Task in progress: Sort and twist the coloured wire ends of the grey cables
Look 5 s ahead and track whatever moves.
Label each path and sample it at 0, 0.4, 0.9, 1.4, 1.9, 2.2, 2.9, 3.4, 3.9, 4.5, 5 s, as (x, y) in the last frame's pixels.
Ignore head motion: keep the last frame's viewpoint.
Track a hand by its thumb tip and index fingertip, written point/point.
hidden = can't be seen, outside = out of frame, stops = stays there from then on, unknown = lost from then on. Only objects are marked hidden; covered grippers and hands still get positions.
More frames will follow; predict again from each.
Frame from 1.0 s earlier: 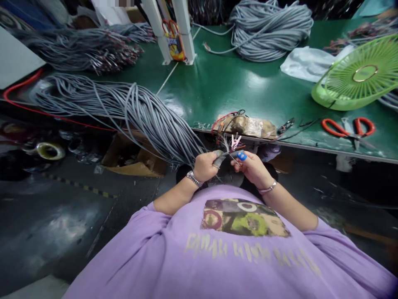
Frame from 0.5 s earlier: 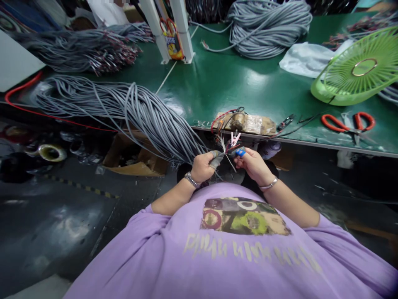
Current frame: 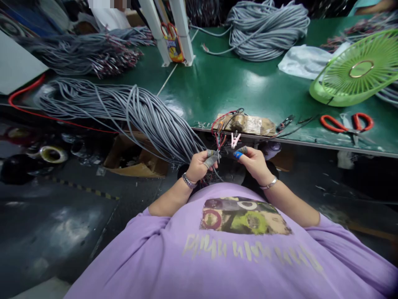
grey cable with coloured wire ends: (217, 156) (217, 160) (223, 169) (226, 150) (228, 150) (229, 152) (228, 174) (227, 170) (226, 152) (229, 152) (224, 168)
left hand: (218, 157)/(218, 161) (218, 162)/(216, 166) (220, 174)/(217, 174) (220, 153)/(221, 147) (223, 151)/(223, 150) (225, 154)/(225, 153) (219, 174)/(223, 170) (219, 173)/(223, 168) (220, 156)/(220, 152) (223, 155)/(223, 153) (218, 172)/(219, 168)
right hand: (235, 154)/(238, 158) (224, 165)/(225, 144) (226, 164)/(234, 171) (245, 134)/(237, 148) (239, 126)/(236, 143) (239, 127)/(235, 140) (245, 132)/(235, 146) (230, 162)/(237, 168) (240, 131)/(233, 145) (238, 127)/(234, 138) (248, 134)/(237, 144)

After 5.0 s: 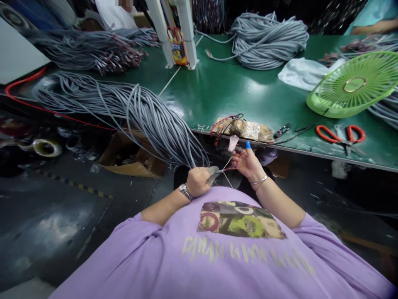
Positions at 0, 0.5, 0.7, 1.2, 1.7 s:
grey cable with coloured wire ends: (221, 171) (207, 155) hidden hidden hidden
left hand: (215, 175)/(216, 171) (211, 161)/(213, 161) (220, 178)/(220, 162) (191, 196)/(194, 194) (173, 198)/(182, 196)
right hand: (246, 139)/(235, 148) (242, 153)/(241, 157) (245, 164)/(247, 162) (251, 170)/(252, 173) (259, 121)/(258, 113)

